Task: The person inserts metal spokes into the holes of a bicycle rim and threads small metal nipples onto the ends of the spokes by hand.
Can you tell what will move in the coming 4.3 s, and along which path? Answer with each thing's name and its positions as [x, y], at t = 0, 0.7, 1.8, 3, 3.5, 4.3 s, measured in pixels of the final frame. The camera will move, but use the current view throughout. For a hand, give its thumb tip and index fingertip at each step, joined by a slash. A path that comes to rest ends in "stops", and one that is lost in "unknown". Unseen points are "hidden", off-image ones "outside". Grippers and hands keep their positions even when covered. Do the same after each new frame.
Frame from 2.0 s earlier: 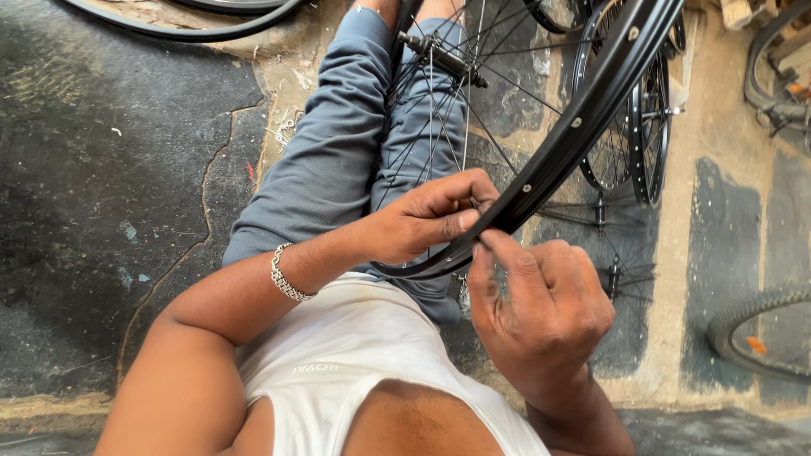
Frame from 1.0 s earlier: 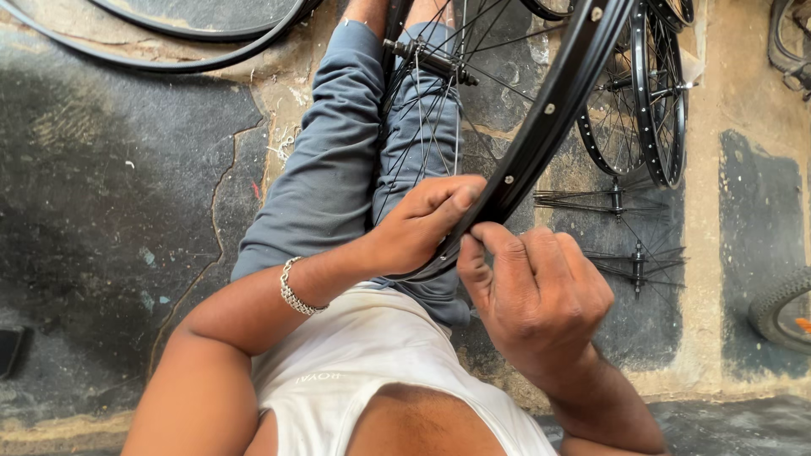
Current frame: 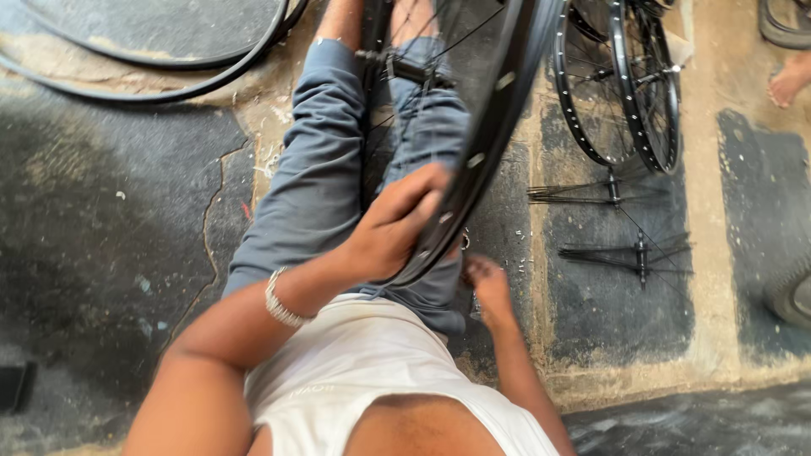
black bicycle wheel with hub and spokes: [408, 70] [388, 74] [430, 71] [420, 76] [409, 69] [410, 69]
left hand: [443, 196]/[454, 206] [486, 172]/[487, 180] [461, 223]/[467, 232] [457, 231]/[464, 236] [458, 229]/[470, 227] [471, 226]/[468, 230]
right hand: [469, 261]/[467, 250] [471, 278]/[467, 265] [517, 248]/[526, 242] [455, 255]/[477, 248] [460, 240]/[484, 239] [464, 245]/[488, 242]

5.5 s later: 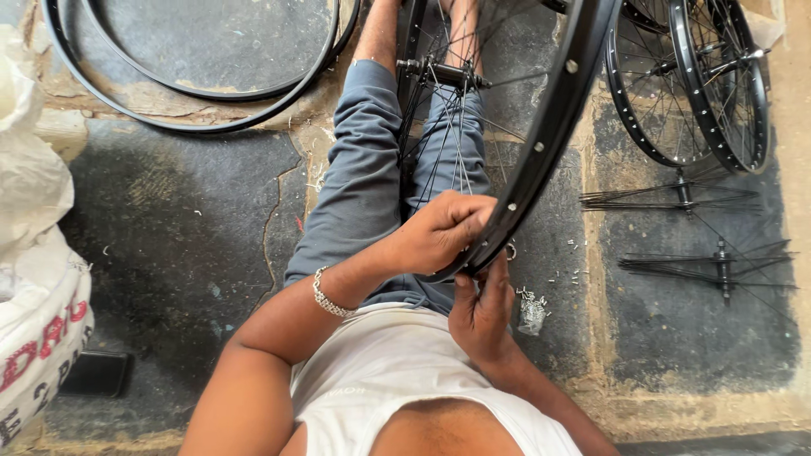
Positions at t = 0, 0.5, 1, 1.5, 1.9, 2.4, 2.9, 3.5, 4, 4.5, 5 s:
black bicycle wheel with hub and spokes: [446, 75] [456, 88] [460, 95] [460, 87] [452, 84] [475, 75] [465, 77] [468, 82] [466, 81] [460, 74] [460, 71]
left hand: [496, 216]/[502, 231] [480, 198]/[500, 195] [474, 203]/[493, 193] [476, 97]/[503, 120] [482, 142]/[513, 111] [419, 107]/[409, 111] [430, 125]/[406, 137] [428, 118]/[416, 142] [460, 140]/[456, 164] [413, 95]/[426, 80] [418, 93]/[432, 82]
right hand: [461, 277]/[498, 238] [475, 260]/[505, 222] [474, 261]/[498, 219] [421, 256]/[481, 227] [417, 263]/[442, 245] [514, 231]/[548, 195] [506, 226]/[557, 190] [491, 231]/[549, 191] [495, 226]/[529, 186] [503, 212]/[538, 171] [508, 200]/[542, 159]

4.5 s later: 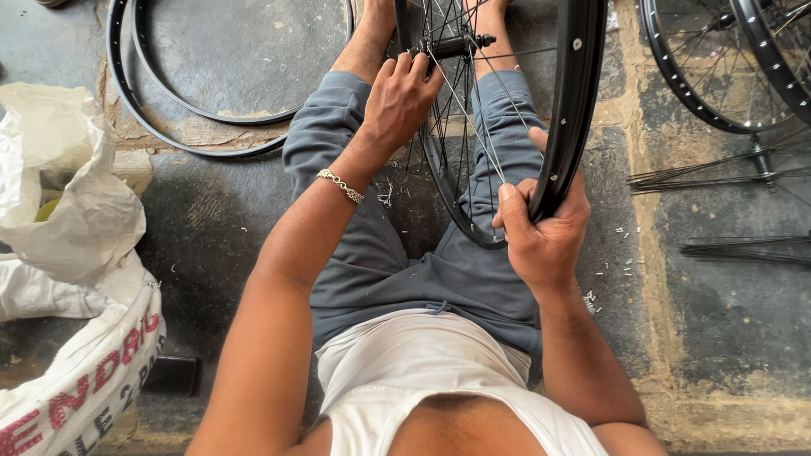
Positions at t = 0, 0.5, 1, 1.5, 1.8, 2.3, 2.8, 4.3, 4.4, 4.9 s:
black bicycle wheel with hub and spokes: [452, 47] [454, 44] [453, 40] [439, 47] [434, 52] [436, 53] [434, 52] [492, 48] [468, 48] [396, 54]
left hand: [421, 79]/[432, 61] [427, 76]/[438, 62] [423, 69]/[432, 60] [417, 97]/[408, 99] [416, 105]/[413, 102] [425, 123]/[425, 119] [476, 134]/[491, 132] [423, 166]/[455, 157] [429, 164]/[464, 160] [422, 149]/[451, 144]
right hand: [506, 185]/[538, 134] [514, 172]/[545, 121] [508, 162]/[539, 112] [502, 175]/[525, 131] [501, 183]/[521, 147] [504, 184]/[524, 153] [484, 186]/[502, 151] [592, 252]/[599, 251] [596, 257]/[600, 251] [559, 237]/[553, 228]

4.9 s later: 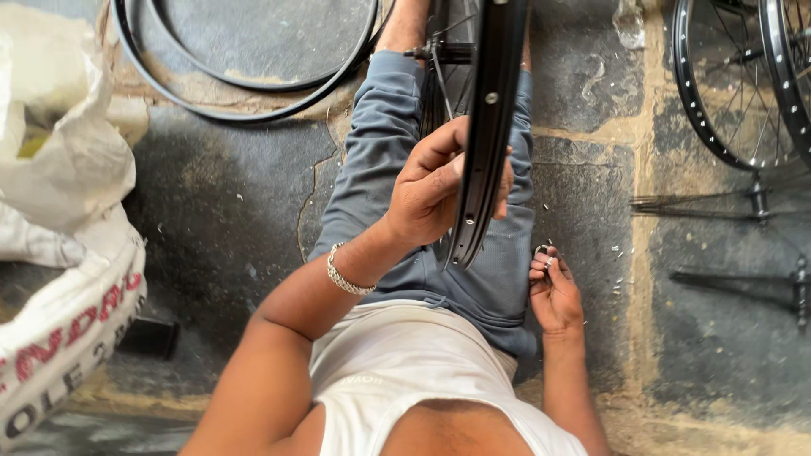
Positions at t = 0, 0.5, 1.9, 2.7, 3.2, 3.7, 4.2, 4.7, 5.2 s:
black bicycle wheel with hub and spokes: [454, 53] [443, 60] [429, 62] [433, 68] [455, 74] [456, 73] [461, 70] [440, 69] [437, 94]
small silver spoke nipple: [546, 263] [533, 209] [478, 201] hidden hidden hidden hidden hidden hidden
left hand: [462, 158]/[490, 156] [455, 163]/[474, 164] [475, 170]/[495, 169] [481, 177]/[501, 176] [492, 184]/[519, 192] [478, 178]/[508, 180] [474, 178]/[515, 164] [457, 169]/[482, 167] [449, 153]/[479, 146]
right hand: [552, 257]/[548, 248] [541, 223]/[537, 213] [478, 202]/[503, 197] [478, 208]/[496, 197] [489, 220]/[501, 201] [471, 220]/[494, 202] [506, 233]/[543, 214] [553, 298]/[545, 287] [556, 239]/[550, 231]

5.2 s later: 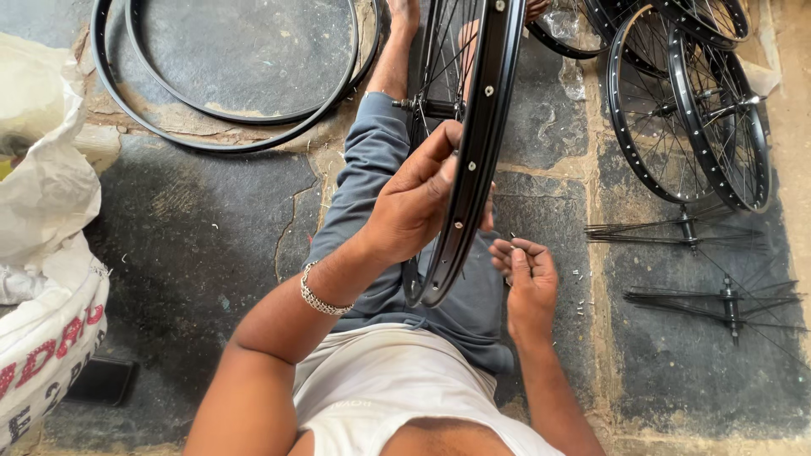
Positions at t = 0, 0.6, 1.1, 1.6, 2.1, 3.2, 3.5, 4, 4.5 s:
black bicycle wheel with hub and spokes: [437, 108] [446, 92] [445, 75] [460, 71] [461, 64] [463, 70] [458, 71] stops
small silver spoke nipple: [513, 238] hidden hidden hidden hidden [493, 206] [487, 206] [478, 204] hidden
left hand: [449, 158]/[471, 154] [490, 181]/[484, 128] [500, 190]/[495, 177] [500, 189]/[486, 174] [496, 190]/[494, 203] [471, 173]/[492, 179] [474, 177]/[488, 187] [477, 181]/[487, 192] [470, 177]/[486, 185]
right hand: [519, 249]/[513, 243] [509, 251]/[494, 240] [542, 219]/[537, 216] [556, 213]/[548, 209] [540, 196]/[536, 191] [494, 210]/[503, 203] [487, 212]/[497, 202] [481, 207]/[491, 201] [479, 197]/[491, 193]

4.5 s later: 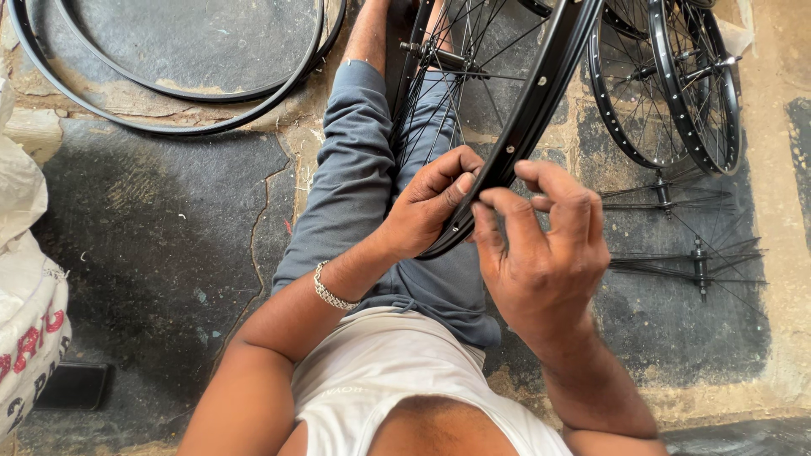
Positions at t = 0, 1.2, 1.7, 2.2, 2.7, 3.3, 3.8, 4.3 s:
black bicycle wheel with hub and spokes: [446, 60] [453, 65] [448, 67] [458, 61] [465, 64] [465, 64] [465, 80] [464, 84]
left hand: [466, 176]/[482, 183] [456, 179]/[477, 180] [453, 170]/[486, 172] [459, 177]/[465, 187] [412, 220]/[424, 183] [401, 224]/[414, 216] [421, 217]/[433, 183] [442, 226]/[463, 212]
right hand: [478, 200]/[492, 196] [473, 208]/[484, 201] [472, 201]/[480, 197] [472, 200]/[477, 192] [459, 220]/[479, 207] [456, 240]/[472, 211] [457, 241]/[470, 216] [405, 282]/[428, 247]

